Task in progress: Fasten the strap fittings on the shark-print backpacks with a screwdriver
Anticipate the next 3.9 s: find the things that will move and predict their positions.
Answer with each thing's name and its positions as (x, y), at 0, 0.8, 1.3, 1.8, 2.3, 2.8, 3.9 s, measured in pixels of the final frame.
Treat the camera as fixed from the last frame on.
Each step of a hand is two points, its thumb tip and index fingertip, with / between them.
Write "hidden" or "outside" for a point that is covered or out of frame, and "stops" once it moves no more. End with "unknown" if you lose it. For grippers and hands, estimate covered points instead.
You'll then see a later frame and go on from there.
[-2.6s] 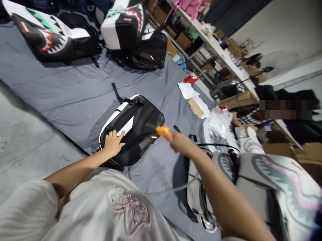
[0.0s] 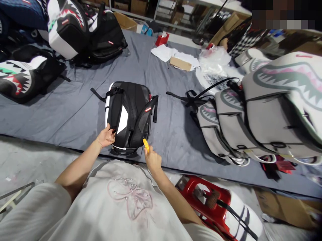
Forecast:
orange-handled tool with metal tip: (146, 145) (150, 148) (155, 162) (137, 162) (141, 160) (152, 166) hidden
black and white backpack with red-green shark mouth: (128, 117) (127, 115) (130, 114) (127, 112) (132, 110) (134, 109) (156, 105)
left hand: (109, 124)/(115, 129) (108, 124)/(113, 129) (111, 120)/(121, 123) (120, 133)/(118, 127) (132, 138)/(138, 131) (131, 135)/(136, 130) (148, 114)/(144, 110)
right hand: (145, 149)/(149, 149) (149, 153)/(153, 154) (154, 166)/(155, 168) (137, 165)/(140, 166) (140, 162)/(141, 165) (153, 169)/(150, 170) unknown

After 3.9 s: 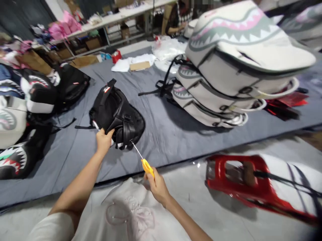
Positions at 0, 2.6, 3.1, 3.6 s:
orange-handled tool with metal tip: hidden (137, 131) (136, 147) (132, 153)
black and white backpack with red-green shark mouth: (117, 117) (102, 131) (104, 132) (104, 127)
left hand: (112, 129)/(110, 126) (101, 124)/(103, 128) (107, 126)/(108, 129) (107, 123)/(107, 127)

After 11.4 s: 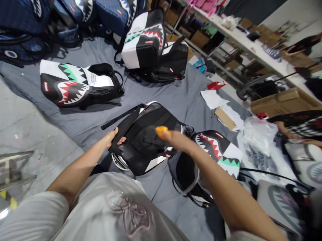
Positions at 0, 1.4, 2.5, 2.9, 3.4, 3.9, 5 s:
orange-handled tool with metal tip: (162, 132) (193, 167) (158, 196) (146, 181) (152, 182) (153, 180) (133, 195)
white backpack with pink shark mouth and black back: (146, 139) (147, 136) (152, 141) stops
left hand: (118, 128)/(125, 135) (151, 170)/(157, 157) (121, 136)/(124, 139) (127, 135)/(132, 143) (131, 138)/(138, 143) (129, 137)/(137, 144) (133, 149)/(132, 141)
right hand: (155, 135)/(162, 145) (197, 166)/(198, 177) (156, 201)/(157, 205) (143, 185)/(147, 188) (149, 186)/(152, 190) (149, 185)/(154, 189) (130, 197)/(132, 200)

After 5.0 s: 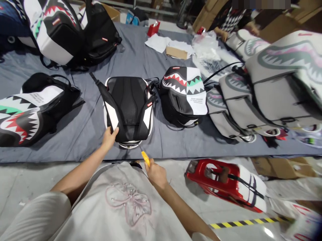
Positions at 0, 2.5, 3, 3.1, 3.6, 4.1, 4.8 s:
orange-handled tool with metal tip: (146, 159) hidden hidden hidden (158, 165) (150, 147) (170, 143)
white backpack with pink shark mouth and black back: (128, 110) (146, 123) (132, 118) (129, 117) (126, 119) (137, 117) (133, 120)
left hand: (119, 128)/(115, 124) (158, 124)/(153, 123) (144, 117)/(140, 117) (144, 117)/(140, 118) (136, 112)/(133, 115) (144, 111)/(142, 112) (151, 121)/(145, 120)

